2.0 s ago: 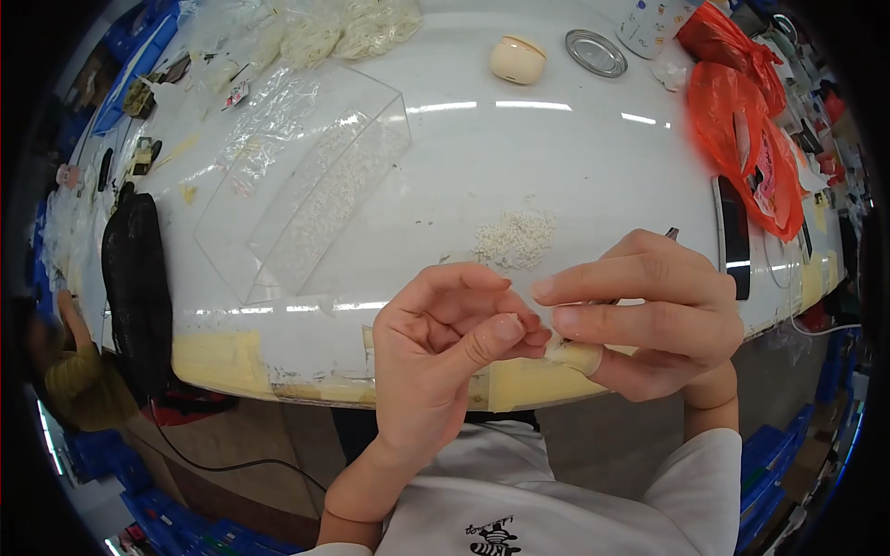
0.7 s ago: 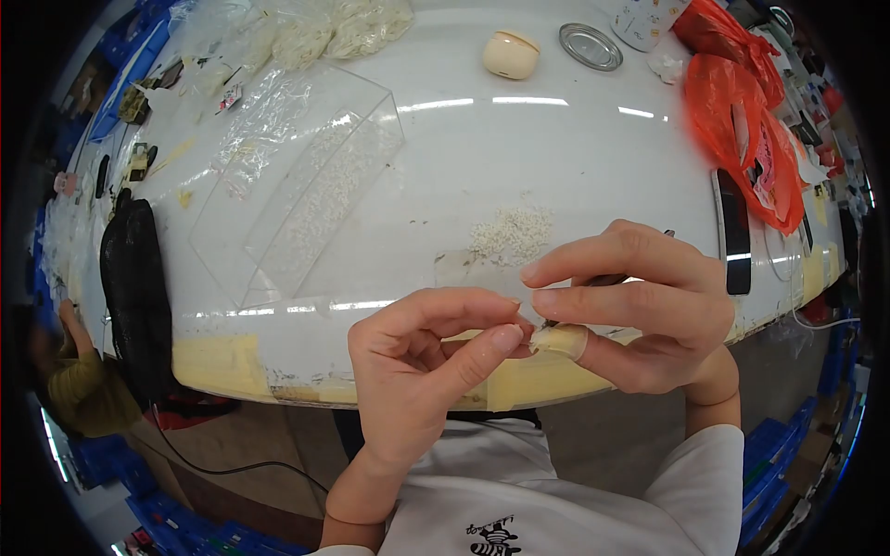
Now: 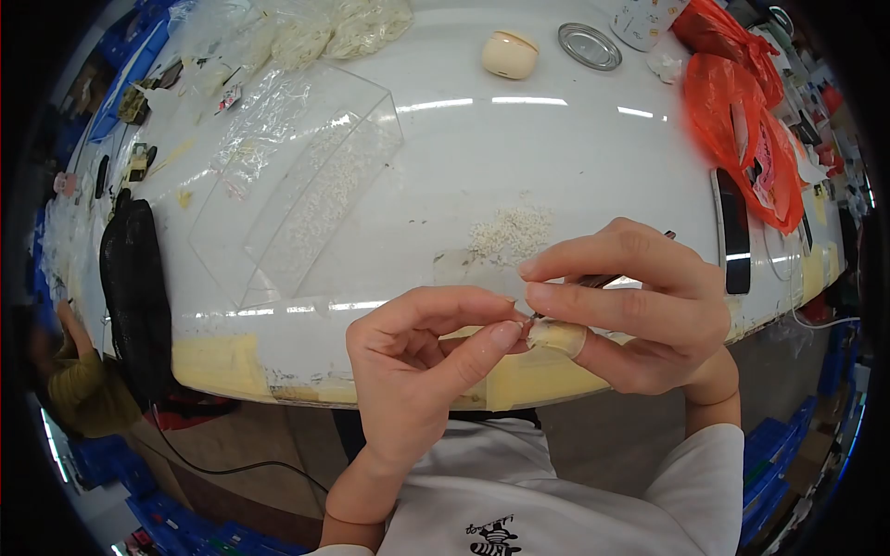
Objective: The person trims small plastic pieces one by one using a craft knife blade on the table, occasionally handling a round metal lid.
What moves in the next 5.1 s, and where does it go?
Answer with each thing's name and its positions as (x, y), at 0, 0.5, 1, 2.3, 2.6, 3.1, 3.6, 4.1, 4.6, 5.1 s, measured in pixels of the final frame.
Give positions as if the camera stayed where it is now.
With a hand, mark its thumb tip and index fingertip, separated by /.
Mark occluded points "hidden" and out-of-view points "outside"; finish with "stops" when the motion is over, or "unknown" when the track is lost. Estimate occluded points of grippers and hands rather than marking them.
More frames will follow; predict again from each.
metal craft knife: (598, 282) (597, 285) (596, 285) (610, 255) (603, 260) (601, 273) (599, 272) (597, 278) (595, 281) (595, 285)
tiny white plastic piece: hidden hidden hidden (486, 208) (471, 280) (496, 296) (499, 315) (508, 333) (513, 329) (518, 332)
left hand: (503, 332)/(500, 297) (501, 327)/(488, 285) (495, 322)/(491, 287) (471, 213)/(476, 205) (457, 280)/(468, 258) (480, 290)/(493, 280) (483, 312)/(489, 291) (489, 326)/(497, 318) (496, 329)/(504, 304) (499, 338)/(482, 280)
right hand: (578, 322)/(541, 290) (580, 328)/(541, 293) (571, 329)/(542, 295) (575, 295)/(564, 258) (583, 291)/(549, 266) (563, 307)/(539, 280) (562, 311)/(538, 280) (571, 313)/(536, 289) (562, 319)/(535, 294) (565, 329)/(528, 301)

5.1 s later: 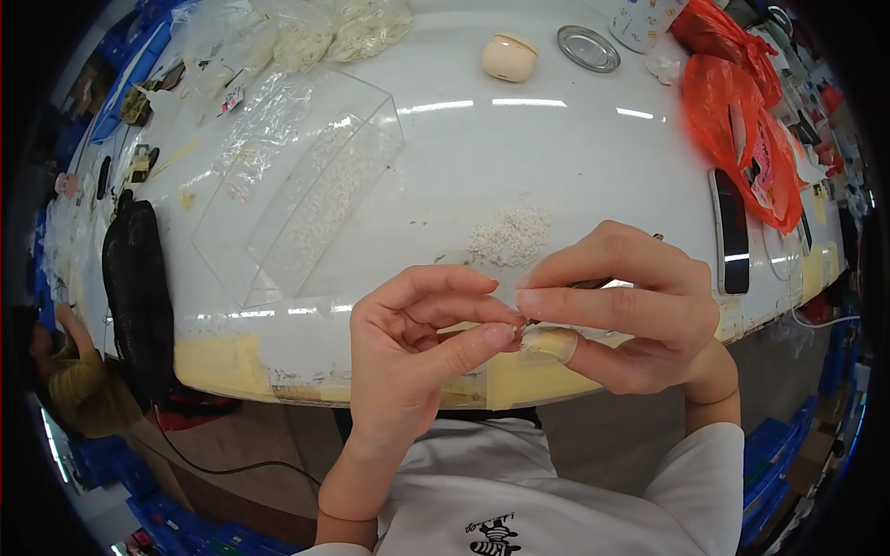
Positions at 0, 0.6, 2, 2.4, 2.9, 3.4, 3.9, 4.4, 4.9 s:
metal craft knife: (592, 284) (594, 290) (622, 288) (616, 290) (618, 285) (623, 283) (621, 281) (618, 289) (609, 288)
tiny white plastic piece: (517, 329) (526, 338) (515, 350) (512, 353) (510, 346) hidden hidden hidden hidden
left hand: (499, 336)/(482, 279) (500, 335)/(426, 303) (502, 341)/(413, 325) (499, 342)/(431, 338) (497, 338)/(429, 335) (485, 313)/(410, 309) (483, 313)/(403, 312) (488, 318)/(409, 313) (490, 320)/(419, 313)
right hand: (563, 327)/(527, 298) (561, 337)/(531, 301) (551, 359)/(541, 344) (547, 366)/(537, 347) (548, 347)/(526, 332) (546, 361)/(532, 352) (543, 357)/(528, 348) (547, 351)/(521, 348) (549, 333)/(522, 323)

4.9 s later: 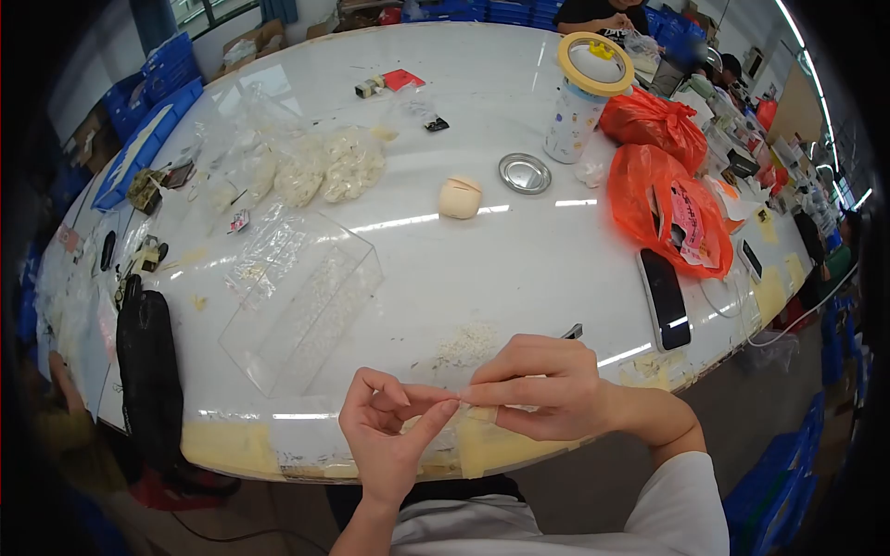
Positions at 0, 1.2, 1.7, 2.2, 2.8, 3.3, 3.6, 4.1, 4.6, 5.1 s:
left hand: (450, 399)/(402, 398) (461, 408)/(404, 401) (461, 408)/(399, 412) (462, 408)/(392, 405) (461, 411)/(394, 408) (463, 411)/(397, 408) (459, 407)/(395, 395) (460, 408)/(396, 397) (465, 414)/(401, 400) (448, 382)/(393, 377)

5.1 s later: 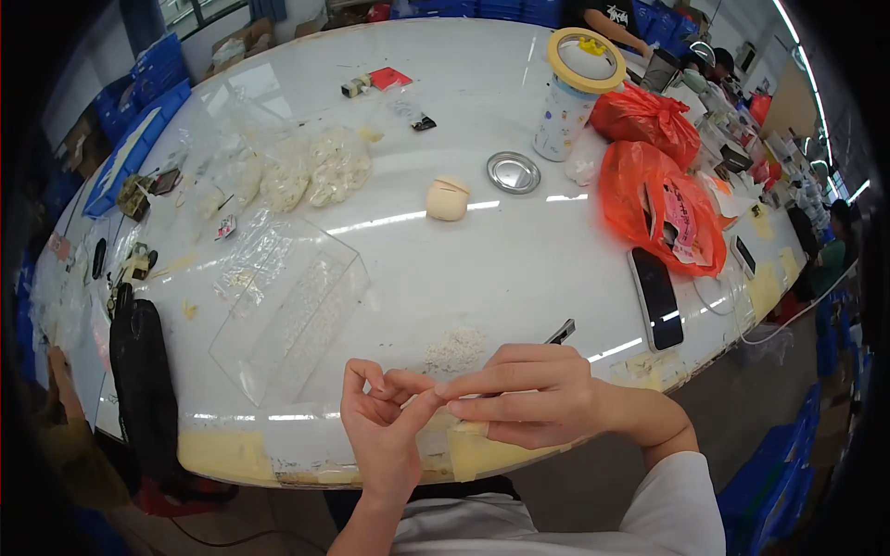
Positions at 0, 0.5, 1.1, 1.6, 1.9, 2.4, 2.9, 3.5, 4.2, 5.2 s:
metal craft knife: (519, 371) (586, 315) (517, 339) (515, 360) (514, 373) (514, 367) (513, 360) (479, 377) (508, 367) (485, 375)
tiny white plastic piece: hidden hidden hidden hidden hidden hidden (408, 393) (397, 391) (382, 389) (418, 380)
left hand: (435, 391)/(380, 387) (428, 364)/(379, 361) (388, 393)/(352, 394) (413, 403)/(371, 396) (439, 376)/(391, 365) (381, 399)/(333, 388) (398, 396)/(359, 386) (403, 382)/(366, 374) (375, 387)/(333, 379) (405, 382)/(392, 340)
right hand: (483, 415)/(458, 403) (488, 388)/(472, 362) (470, 374)/(441, 362) (473, 381)/(446, 369) (461, 401)/(436, 393) (480, 352)/(450, 331) (483, 358)/(455, 343) (453, 399)/(426, 392) (466, 406)/(436, 407) (463, 397)/(434, 384)

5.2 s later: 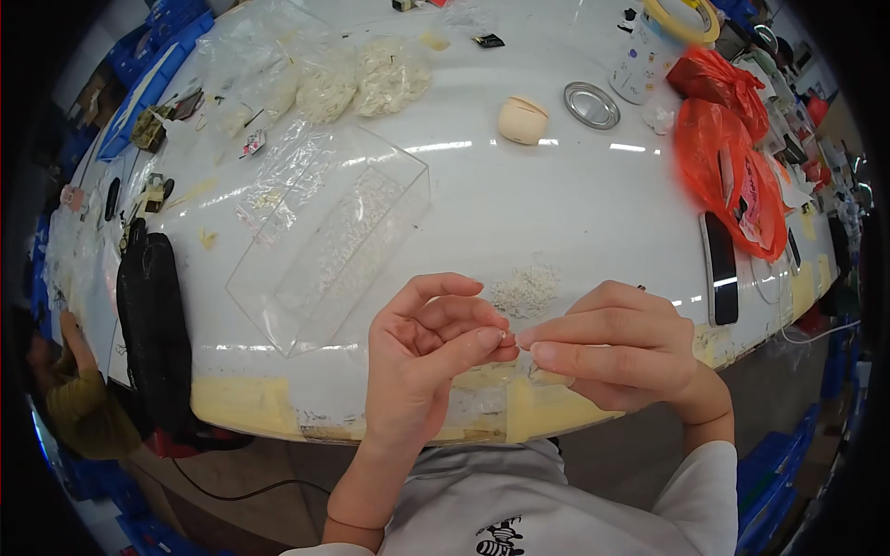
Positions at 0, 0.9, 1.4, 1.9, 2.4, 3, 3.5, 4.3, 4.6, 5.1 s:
metal craft knife: (594, 335) (608, 322) (582, 304) (588, 316) (587, 324) (590, 330) (604, 331) (586, 331) stops
tiny white plastic piece: (503, 334) (503, 325) (524, 342) (531, 357) (532, 368) (533, 372) (525, 378) (531, 373) (532, 378) (529, 384)
left hand: (489, 336)/(471, 279) (488, 329)/(505, 318) (513, 349)/(514, 329) (516, 352)/(523, 340) (521, 353)/(530, 348) (519, 354)/(524, 356) (523, 352)/(521, 363) (514, 355)/(521, 368) (513, 357)/(519, 373) (517, 359)/(515, 376)
right hand: (554, 358)/(538, 344) (551, 359)/(525, 341) (556, 336)/(532, 306) (565, 348)/(540, 328) (568, 360)/(541, 338) (555, 370)/(535, 342) (557, 369)/(535, 349) (556, 372)/(535, 344) (563, 361)/(534, 350) (559, 373)/(533, 354)

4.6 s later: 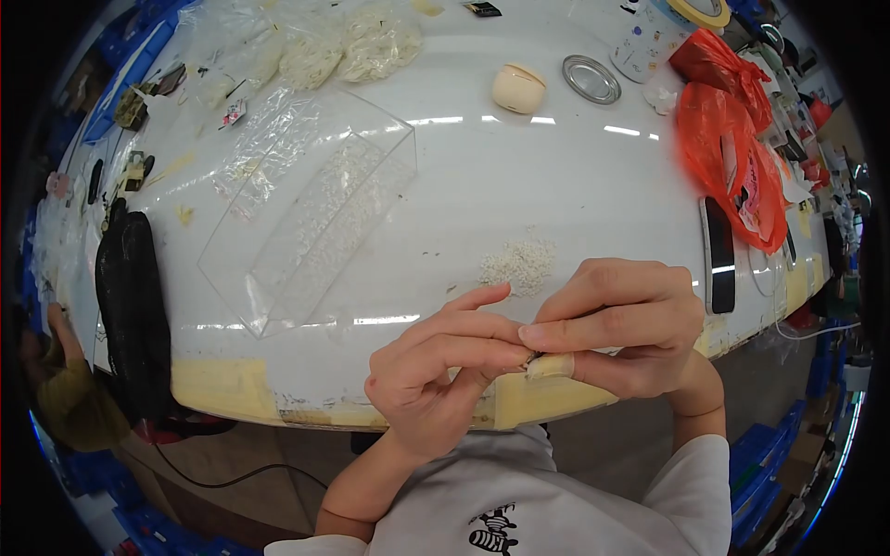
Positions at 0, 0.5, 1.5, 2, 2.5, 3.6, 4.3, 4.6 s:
metal craft knife: (588, 317) (588, 322) (585, 327) (585, 326) (586, 326) (612, 303) (647, 285) (635, 293)
left hand: (505, 340)/(512, 359) (510, 343)/(507, 362) (504, 339)/(509, 363) (509, 347)/(508, 366) (516, 358)/(518, 358) (305, 254)/(304, 240) (496, 307)/(485, 301) (509, 296)/(500, 291)
right hand: (560, 346)/(530, 334) (555, 360)/(528, 338) (556, 364)/(528, 345) (551, 367)/(526, 342) (559, 363)/(527, 347) (596, 316)/(594, 282) (621, 319)/(633, 266) (615, 321)/(622, 271)

